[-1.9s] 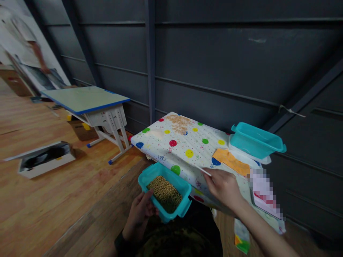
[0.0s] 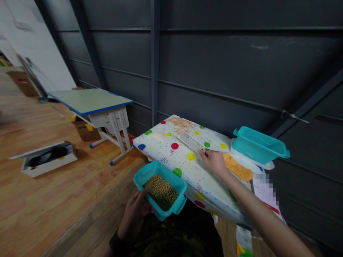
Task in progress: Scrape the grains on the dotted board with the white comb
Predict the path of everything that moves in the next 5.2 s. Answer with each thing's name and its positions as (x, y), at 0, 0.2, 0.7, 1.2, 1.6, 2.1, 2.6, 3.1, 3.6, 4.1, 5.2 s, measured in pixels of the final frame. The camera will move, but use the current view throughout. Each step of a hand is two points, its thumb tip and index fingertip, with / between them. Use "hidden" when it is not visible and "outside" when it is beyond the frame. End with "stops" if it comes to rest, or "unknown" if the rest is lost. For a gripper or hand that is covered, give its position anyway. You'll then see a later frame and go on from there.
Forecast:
teal tub of beans: (160, 189) (160, 190) (160, 190) (159, 189) (156, 186) (155, 186) (150, 182) (149, 181) (155, 185) (153, 187) (154, 188)
white slotted comb: (191, 143) (189, 144) (190, 146) (183, 161) (187, 141) (181, 139) (174, 145) (175, 156) (185, 140) (189, 131) (190, 129)
left hand: (150, 187)/(148, 196) (151, 187)/(148, 196) (149, 188)/(147, 198) (149, 187)/(146, 196) (146, 186)/(143, 195) (146, 185)/(142, 195) (140, 181)/(138, 190) (139, 181)/(137, 190) (144, 184)/(142, 194) (144, 185)/(137, 199) (143, 186)/(140, 198)
right hand: (201, 151)/(204, 160) (198, 153)/(201, 162) (199, 153)/(203, 161) (195, 168)/(193, 172) (195, 149)/(199, 159) (191, 146)/(192, 152) (185, 151)/(189, 159) (185, 158)/(194, 168) (189, 147)/(193, 152) (193, 136)/(196, 138) (199, 133)/(200, 139)

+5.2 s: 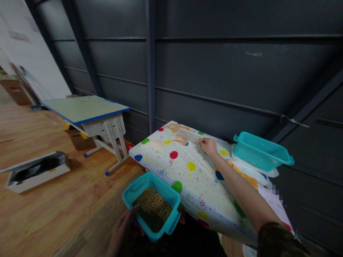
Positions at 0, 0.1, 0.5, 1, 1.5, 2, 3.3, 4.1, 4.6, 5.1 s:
teal tub of beans: (152, 204) (153, 205) (157, 206) (163, 213) (165, 215) hidden (159, 205) (156, 201) (154, 202) (156, 204)
white slotted comb: (189, 136) (188, 135) (188, 140) (188, 144) (189, 149) (193, 149) (192, 190) (193, 171) (191, 146) (188, 144)
right hand: (198, 140)/(200, 145) (198, 141)/(200, 146) (199, 145)/(199, 149) (200, 151)/(200, 153) (201, 155)/(201, 158) (204, 158)/(206, 162) (206, 204)/(210, 219) (203, 184)/(209, 198) (203, 154)/(204, 160) (198, 150)/(197, 150)

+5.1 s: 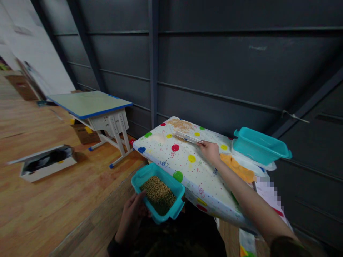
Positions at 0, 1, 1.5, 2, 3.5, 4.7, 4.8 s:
teal tub of beans: (158, 192) (161, 195) (164, 198) (167, 199) (165, 195) stops
white slotted comb: (189, 139) (187, 142) (187, 149) (206, 164) (197, 160) (192, 147) (190, 146)
left hand: (147, 190)/(143, 203) (151, 193)/(146, 206) (153, 194)/(149, 208) (158, 196)/(153, 209) (155, 192)/(152, 199) stops
right hand: (199, 144)/(197, 145) (198, 149)/(196, 147) (200, 153)/(197, 152) (221, 180)/(220, 182) (210, 173)/(207, 174) (202, 155)/(203, 160) (200, 155)/(201, 161)

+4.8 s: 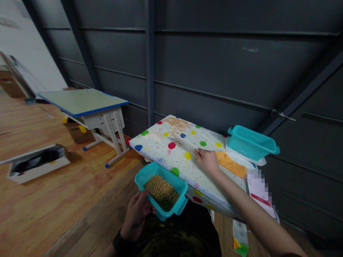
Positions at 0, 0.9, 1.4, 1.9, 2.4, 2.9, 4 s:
white slotted comb: (186, 143) (181, 146) (182, 145) (182, 145) (179, 152) (177, 165) (187, 152)
right hand: (196, 152)/(197, 157) (191, 153)/(190, 156) (193, 153)/(189, 153) (192, 156)/(190, 157) (192, 160)/(190, 164) (191, 173)/(186, 175) (196, 159)/(200, 171)

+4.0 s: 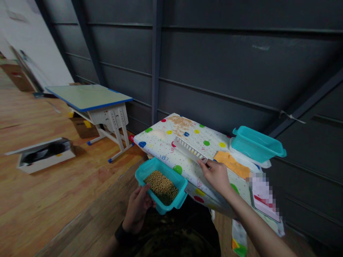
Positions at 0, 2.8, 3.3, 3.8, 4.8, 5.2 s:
white slotted comb: (190, 151) (180, 142) (177, 140) (197, 132) (189, 148) (188, 148)
right hand: (200, 158)/(203, 170) (191, 147)/(189, 148) (187, 149)/(186, 152) (202, 143)/(203, 152) (196, 160)/(198, 170) (197, 159)/(199, 168)

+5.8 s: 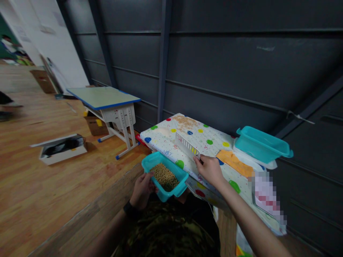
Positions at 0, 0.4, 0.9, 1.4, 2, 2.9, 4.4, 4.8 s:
teal tub of beans: (165, 176) (162, 173) (160, 171) stops
white slotted comb: (187, 148) (183, 156) (183, 142) (186, 142) (186, 137) (183, 137) (182, 137) (182, 141)
left hand: (158, 171)/(152, 179) (154, 169)/(149, 176) (153, 167)/(148, 176) stops
right hand: (195, 158)/(198, 167) (193, 163)/(199, 175) (192, 152)/(194, 160) (192, 152)/(196, 163) (190, 145)/(189, 152) (190, 142)/(192, 149) (190, 145)/(193, 153) (191, 148)/(197, 157)

